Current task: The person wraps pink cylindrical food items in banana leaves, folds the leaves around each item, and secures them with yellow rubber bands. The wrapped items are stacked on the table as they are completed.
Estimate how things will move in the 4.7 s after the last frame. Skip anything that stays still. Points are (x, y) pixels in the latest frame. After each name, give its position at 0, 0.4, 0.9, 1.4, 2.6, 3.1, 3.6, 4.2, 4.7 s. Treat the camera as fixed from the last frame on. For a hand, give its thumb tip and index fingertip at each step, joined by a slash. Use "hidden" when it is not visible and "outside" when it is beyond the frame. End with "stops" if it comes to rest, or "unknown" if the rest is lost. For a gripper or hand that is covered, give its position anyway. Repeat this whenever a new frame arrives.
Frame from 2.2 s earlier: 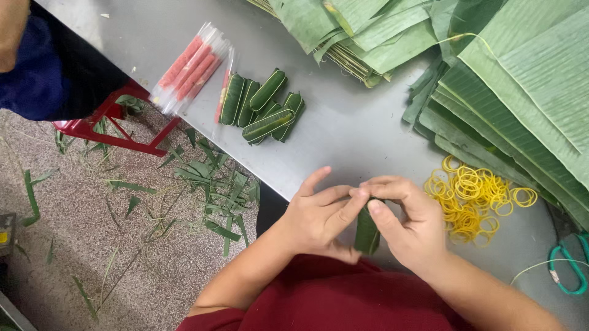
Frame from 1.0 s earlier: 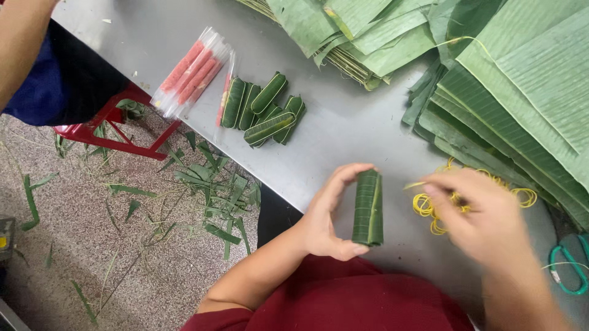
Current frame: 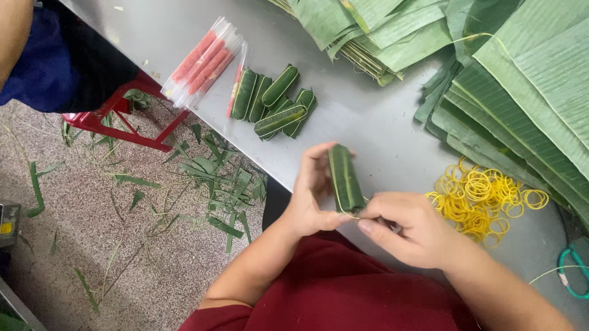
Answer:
banana leaf roll: (345, 178) (326, 161) (354, 200) (368, 215) (245, 90) stops
yellow rubber band: (342, 208) (345, 198) (373, 213) (381, 224) hidden hidden hidden hidden hidden
banana leaf wrapper strip: (558, 78) (558, 78) (558, 78) (558, 78) (319, 112) (280, 133) (361, 151) (376, 156) (376, 156)
dark green banana leaf piece: hidden hidden hidden hidden hidden hidden hidden (223, 163) (317, 160)
left hand: (349, 217)/(334, 146) (315, 180)/(342, 145) (372, 232)/(340, 157) (366, 264)/(376, 178) (326, 144)/(332, 130) (247, 125)/(249, 106) (359, 172)/(337, 131) (203, 159)/(226, 156) (326, 176)/(332, 166)
right hand: (364, 228)/(367, 226) (372, 238)/(373, 229) (377, 222)/(356, 191) (395, 192)/(370, 182) (358, 202)/(356, 185) (406, 194)/(404, 188) unknown

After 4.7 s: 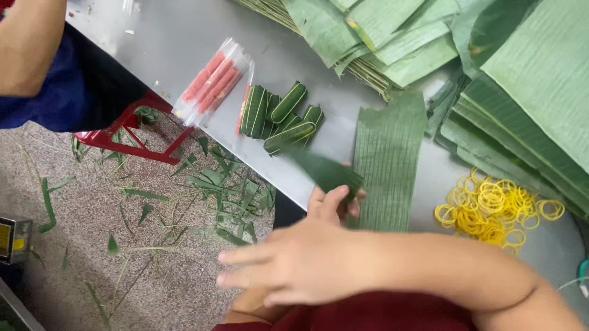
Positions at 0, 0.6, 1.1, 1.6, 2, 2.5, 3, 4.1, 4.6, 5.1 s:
dark green banana leaf piece: (324, 170) (313, 163) (337, 162) (308, 171) (227, 164) (151, 183) (357, 202) hidden hidden hidden
pale banana leaf sheet with yellow edge: (382, 18) (386, 12) (402, 10) (293, 16) (342, 65) (453, 34) (373, 110) (449, 21) (397, 31) (397, 31)
small banana leaf piece with yellow tip: hidden hidden hidden hidden (216, 93) (228, 181) hidden (208, 143) (359, 198) (385, 227)
left hand: (333, 186)/(339, 176) (340, 176)/(343, 166) (352, 172)/(353, 162) (284, 155)/(270, 123) (287, 166)/(256, 142) (189, 151)/(205, 145) (318, 138)/(329, 126) (242, 164)/(243, 153) (338, 167)/(370, 171) (383, 231)/(381, 224)
right hand: (281, 272)/(251, 243) (373, 43)/(384, 42) (373, 49)/(377, 51) (338, 230)/(334, 230) (363, 100)/(336, 134) (533, 38)/(487, 48) (393, 162)/(383, 149) (457, 21)/(434, 43) (368, 236)/(356, 199) (394, 206)/(399, 196)

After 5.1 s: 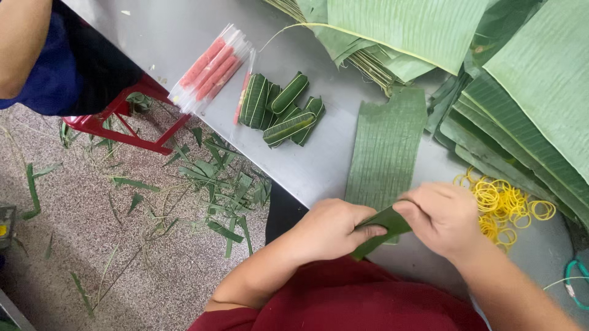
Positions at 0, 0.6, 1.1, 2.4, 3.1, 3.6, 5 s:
banana leaf wrapper strip: (385, 156) (385, 156) (385, 156) (385, 156) (385, 156) (422, 131) (405, 160)
small banana leaf piece with yellow tip: (382, 228) (380, 176) (382, 175) (384, 174) (389, 169) (390, 162) hidden
pink food stick in plastic wrap: (244, 90) (245, 79) (217, 82) (384, 196) (377, 177) (372, 165) hidden
left hand: (381, 232)/(379, 225) (236, 101)/(230, 94) (220, 114)/(197, 90) (373, 226)/(378, 201) (379, 193)/(379, 181) (359, 238)/(375, 227) (374, 206)/(377, 192)
right hand: (392, 207)/(398, 198) (373, 222)/(356, 201) (364, 226)/(360, 202) (392, 223)/(390, 202) (391, 198)/(394, 178) (397, 187)/(394, 168) (384, 210)/(388, 192)

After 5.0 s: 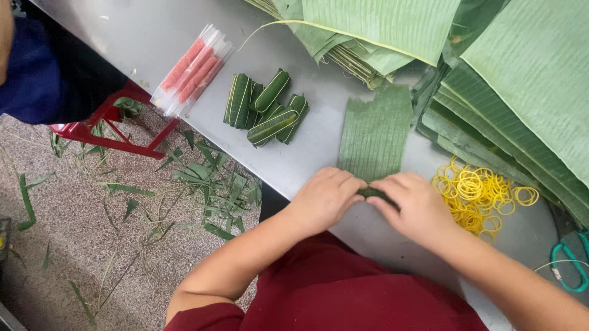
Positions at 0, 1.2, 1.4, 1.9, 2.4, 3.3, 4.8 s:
banana leaf wrapper strip: (373, 147) (372, 131) (376, 137) (359, 165) (349, 177) (360, 186) (376, 205)
left hand: (360, 199)/(363, 185) (360, 158)/(363, 139) (359, 159)/(360, 133) (362, 161)/(351, 133) (357, 187)/(355, 153) (368, 214)/(358, 163) (378, 233)/(372, 171)
right hand: (371, 203)/(375, 185) (376, 160)/(376, 135) (379, 162)/(375, 140) (375, 172)/(377, 136) (365, 207)/(362, 173) (365, 219)/(365, 179) (393, 173)/(384, 167)

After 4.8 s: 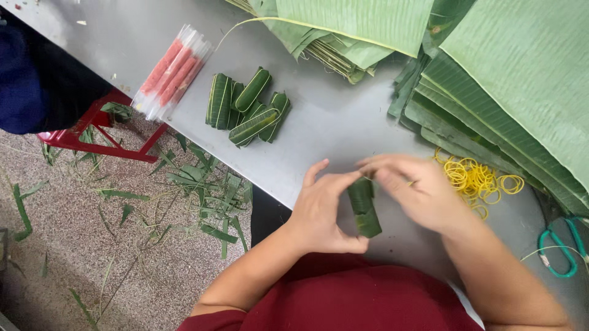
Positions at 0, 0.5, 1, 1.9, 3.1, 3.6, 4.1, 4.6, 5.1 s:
banana leaf wrapper strip: (364, 206) (356, 213) (338, 220) (319, 183) (344, 228) (226, 92) (204, 98) stops
yellow rubber band: hidden (441, 162) (379, 188) (332, 203) (373, 224) hidden hidden hidden hidden
large banana leaf sheet: (525, 69) (525, 69) (525, 69) (525, 69) (525, 69) (527, 37) (463, 70) (327, 99) (358, 96)
left hand: (367, 234)/(356, 173) (366, 244)/(352, 173) (345, 252)/(362, 178) (307, 188)/(335, 161) (336, 258)/(358, 182) (232, 139)/(238, 102) (291, 156)/(293, 125) (251, 164)/(280, 139) (278, 161)/(279, 142)
right hand: (379, 173)/(370, 167) (446, 164)/(447, 162) (380, 190)/(371, 193) (351, 231)/(350, 219) (380, 191)/(366, 197) (494, 80)/(509, 71) (477, 96)/(474, 79) (343, 219)/(350, 218) (392, 157)/(393, 132)

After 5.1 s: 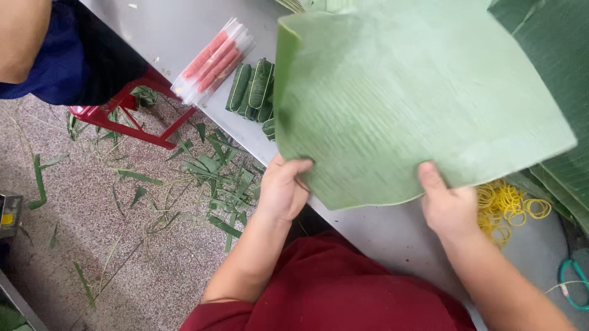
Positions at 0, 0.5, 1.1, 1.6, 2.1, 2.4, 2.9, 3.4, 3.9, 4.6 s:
large banana leaf sheet: (410, 101) (404, 102) (517, 71) (400, 107) (377, 107) (459, 111) (396, 164) (517, 126) (542, 163) hidden
bunch of pale banana leaf strips: hidden hidden (276, 114) (295, 109) (277, 100) (188, 136) (284, 99) (283, 143) (366, 142) (348, 137)
left hand: (304, 159)/(307, 140) (284, 137)/(298, 129) (254, 128)/(258, 109) (333, 138)/(337, 128) (321, 135)/(329, 126) (197, 126)/(207, 123) (313, 152)/(323, 134) (281, 149)/(286, 130) (346, 152)/(361, 151) (322, 145)/(341, 132)
right hand: (420, 167)/(424, 142) (406, 178)/(402, 188) outside (366, 201)/(369, 197) (420, 181)/(406, 166) (568, 174)/(551, 204) (415, 204)/(397, 182) (516, 161)/(513, 155) (508, 184)/(514, 147) (412, 214)/(412, 169)

